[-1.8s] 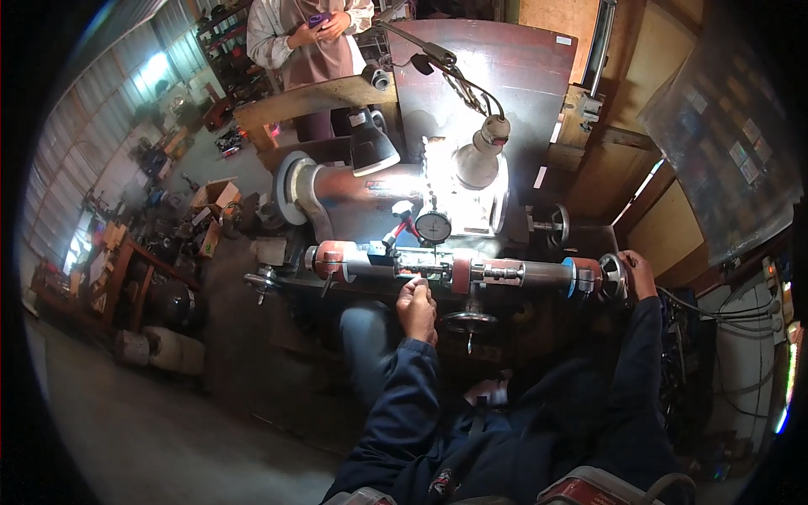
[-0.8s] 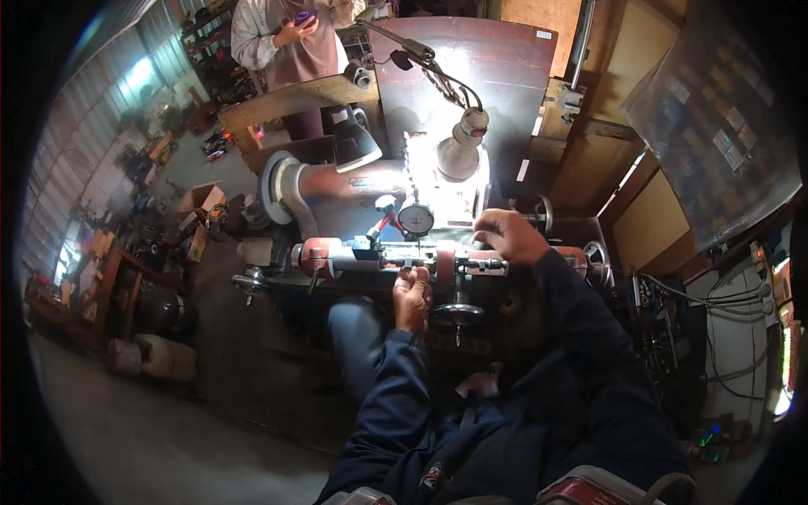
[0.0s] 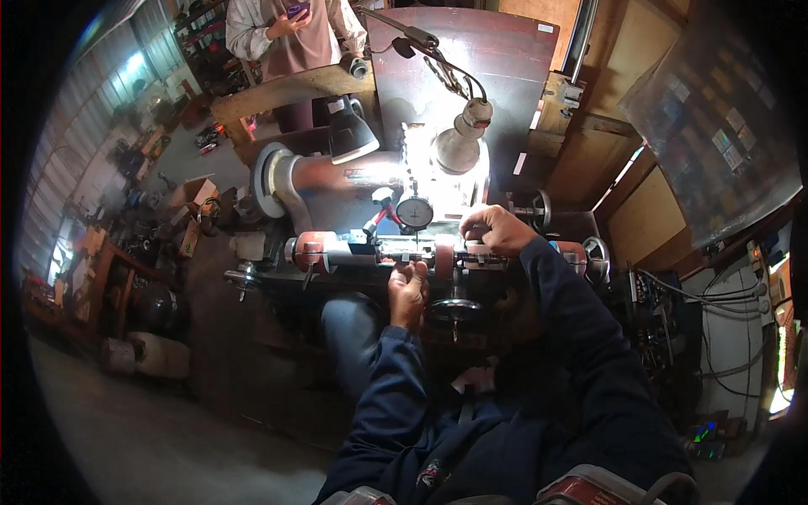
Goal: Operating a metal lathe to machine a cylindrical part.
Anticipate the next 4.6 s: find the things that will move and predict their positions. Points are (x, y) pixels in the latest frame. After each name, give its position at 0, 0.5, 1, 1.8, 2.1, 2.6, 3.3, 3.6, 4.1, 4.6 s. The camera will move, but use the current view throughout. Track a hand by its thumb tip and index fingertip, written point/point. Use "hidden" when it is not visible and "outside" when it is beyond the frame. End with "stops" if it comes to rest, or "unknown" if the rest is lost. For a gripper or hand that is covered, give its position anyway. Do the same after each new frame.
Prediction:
left hand: (422, 262)/(419, 264) (424, 262)/(420, 264) (425, 261)/(420, 264) (424, 261)/(422, 266) (424, 259)/(422, 265) (426, 260)/(422, 262) (425, 261)/(423, 262) (424, 256)/(420, 261) (404, 261)/(409, 265) (403, 260)/(410, 266)
right hand: (473, 243)/(467, 236) (470, 240)/(471, 233) (472, 238)/(473, 236) (467, 237)/(474, 239) (468, 236)/(477, 241) (466, 236)/(478, 240) (553, 210)/(561, 203) (607, 268)/(606, 259) (616, 258)/(613, 257) (602, 239)/(597, 240)

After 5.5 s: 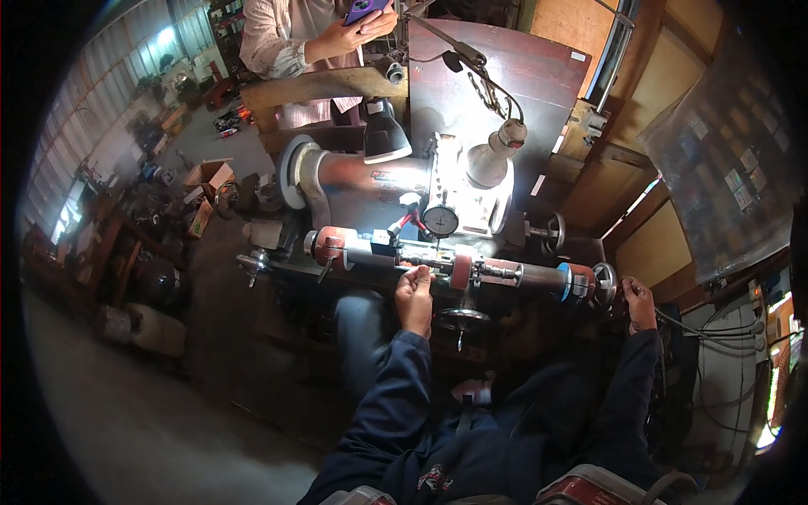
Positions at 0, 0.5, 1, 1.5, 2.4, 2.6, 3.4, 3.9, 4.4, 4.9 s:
left hand: (422, 268)/(426, 273) (424, 266)/(428, 272) (432, 268)/(430, 270) (438, 268)/(434, 266) (441, 270)/(435, 268) (440, 268)/(434, 272) (441, 267)/(435, 269) (440, 265)/(437, 270) (417, 264)/(427, 272) (407, 266)/(421, 270)
right hand: (623, 281)/(618, 283) (608, 266)/(604, 271) (618, 257)/(619, 248) (495, 244)/(490, 241) (490, 254)/(485, 248) (491, 250)/(484, 248) (491, 247)/(487, 246) (615, 255)/(620, 247) (618, 307)/(618, 301) (619, 265)/(616, 266)

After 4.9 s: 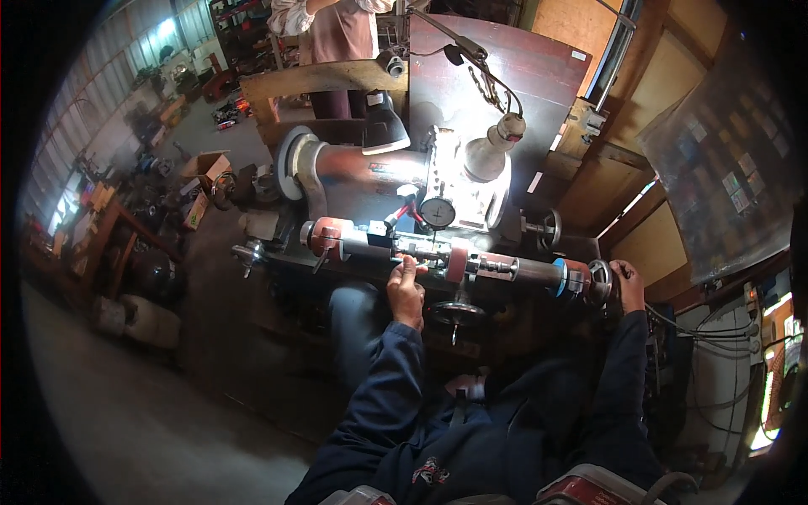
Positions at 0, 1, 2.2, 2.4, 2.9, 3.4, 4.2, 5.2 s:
left hand: (403, 258)/(417, 262) (403, 257)/(418, 264) (434, 261)/(434, 264) (437, 261)/(437, 262) (436, 261)/(435, 262) (439, 262)/(435, 263) (437, 259)/(432, 261) (427, 259)/(422, 264)
right hand: (614, 263)/(612, 264) (620, 288)/(615, 288) (593, 228)/(591, 222) (519, 234)/(519, 234) (483, 241)/(483, 240) (483, 242)/(480, 240) (482, 241)/(480, 240) (608, 305)/(609, 302)

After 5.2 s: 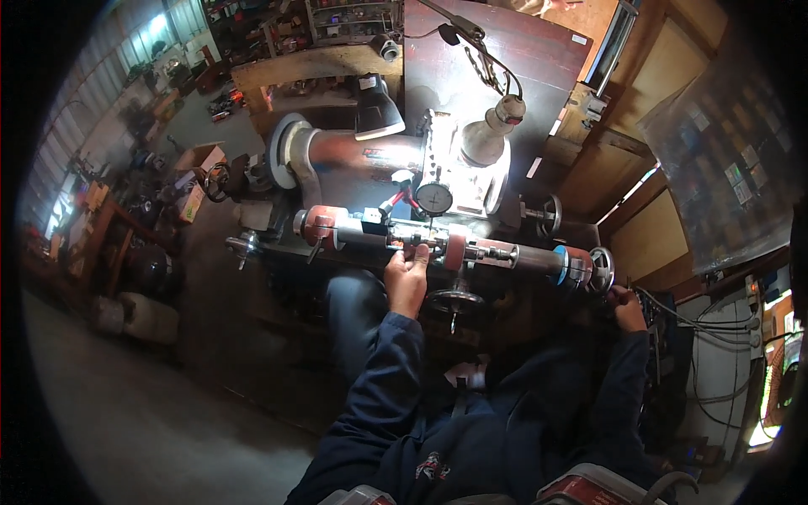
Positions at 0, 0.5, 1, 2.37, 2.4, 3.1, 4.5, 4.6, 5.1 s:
left hand: (425, 247)/(420, 252) (412, 256)/(410, 257) (394, 253)/(403, 258) (397, 254)/(398, 258) (395, 254)/(397, 258) (399, 255)/(402, 259) (396, 255)/(401, 260) (396, 254)/(401, 259) (380, 254)/(383, 256)
right hand: (610, 294)/(610, 291) (620, 254)/(617, 256) (601, 269)/(596, 268) (608, 256)/(598, 260) (606, 260)/(596, 263) (621, 268)/(616, 269) (616, 251)/(611, 254) (611, 250)/(606, 252) (611, 288)/(607, 289)

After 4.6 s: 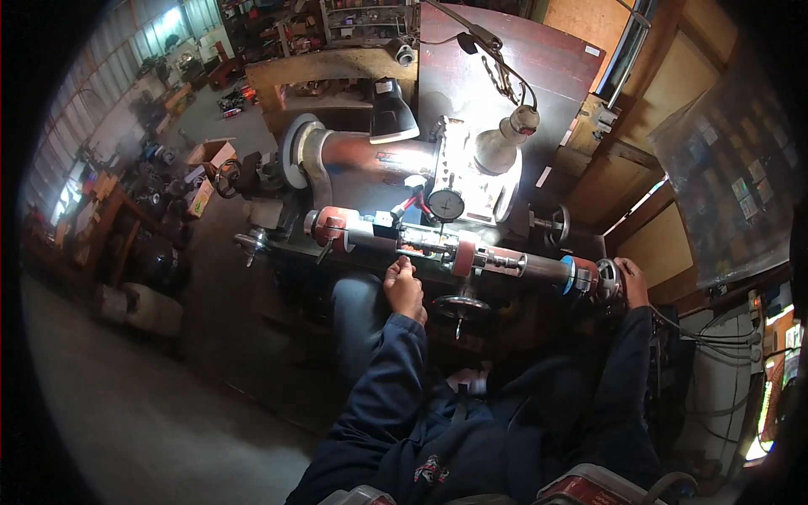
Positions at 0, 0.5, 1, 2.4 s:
chrome spindle handwheel: (607, 282) (608, 282) (581, 272) (607, 275)
left hand: (406, 258)/(410, 263) (390, 257)/(393, 259) (380, 242)/(367, 234) (509, 321)/(517, 312)
right hand: (618, 261)/(613, 264) (617, 299)/(613, 300) (608, 293)/(606, 293) (647, 358)/(653, 357)

